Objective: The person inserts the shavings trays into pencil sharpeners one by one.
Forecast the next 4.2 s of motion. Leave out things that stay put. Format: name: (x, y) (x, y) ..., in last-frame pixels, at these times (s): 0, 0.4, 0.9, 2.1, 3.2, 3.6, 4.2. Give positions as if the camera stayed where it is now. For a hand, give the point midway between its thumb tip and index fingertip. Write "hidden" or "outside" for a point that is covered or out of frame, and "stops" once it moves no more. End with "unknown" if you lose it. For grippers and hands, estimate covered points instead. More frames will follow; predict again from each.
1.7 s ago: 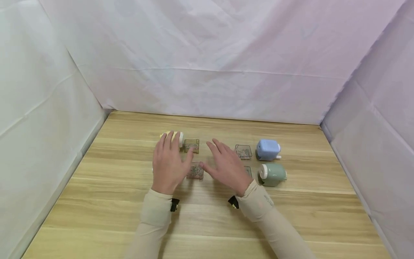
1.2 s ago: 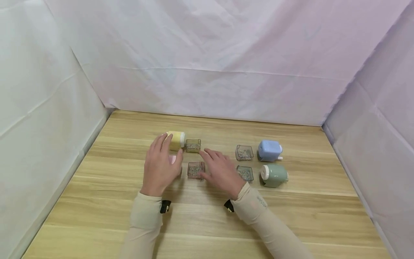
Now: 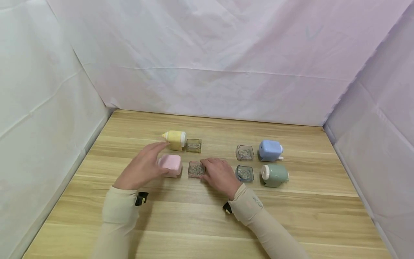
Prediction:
clear pink shavings tray: (197, 170) (196, 170) (197, 170) (186, 170) (183, 170) stops
left hand: (169, 157) (166, 166) stops
right hand: (200, 170) (200, 170) (200, 170) (186, 170) (187, 164) (191, 174) (187, 178)

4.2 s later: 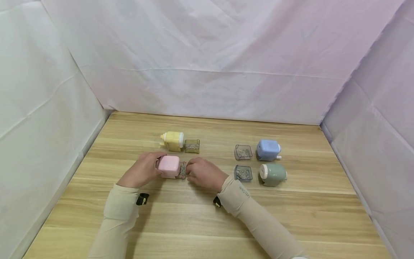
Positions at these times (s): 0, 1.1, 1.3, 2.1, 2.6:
left hand: (163, 166) (163, 166) (163, 166) (165, 161) (181, 148)
right hand: (186, 178) (181, 179) (181, 179) (188, 178) (213, 160)

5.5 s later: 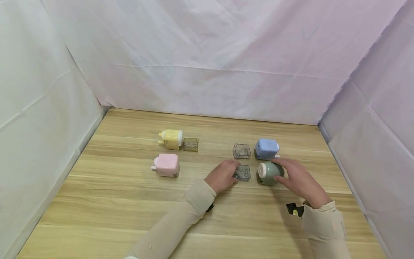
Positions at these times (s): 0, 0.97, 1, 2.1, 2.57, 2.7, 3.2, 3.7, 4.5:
clear dark green shavings tray: (242, 173) (253, 175) (253, 175) (260, 179) (258, 177) (258, 177) (258, 178) (261, 179) hidden
left hand: (239, 173) (251, 175) (251, 175) (263, 176) (260, 176) (256, 179) (254, 190) (257, 192) (250, 188)

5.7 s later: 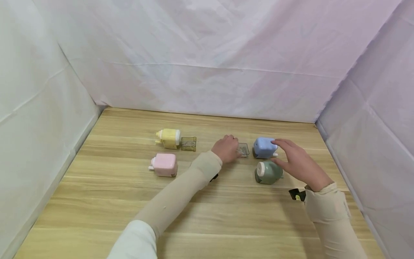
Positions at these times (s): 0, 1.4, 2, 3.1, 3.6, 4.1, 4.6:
clear gray shavings tray: (242, 150) (241, 150) (244, 149) (252, 149) stops
left hand: (239, 151) (239, 152) (242, 150) (254, 151) (251, 152) (244, 154) (246, 157)

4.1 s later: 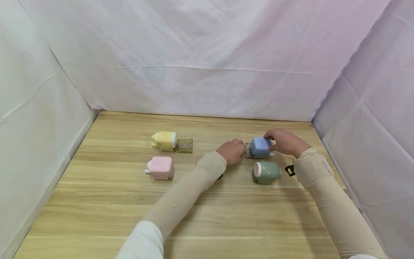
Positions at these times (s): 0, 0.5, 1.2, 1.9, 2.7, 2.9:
left hand: (241, 155) (243, 158) (246, 162) (243, 158) (215, 130) (205, 125)
right hand: (267, 145) (268, 145) (268, 145) (267, 144) (242, 130) (231, 129)

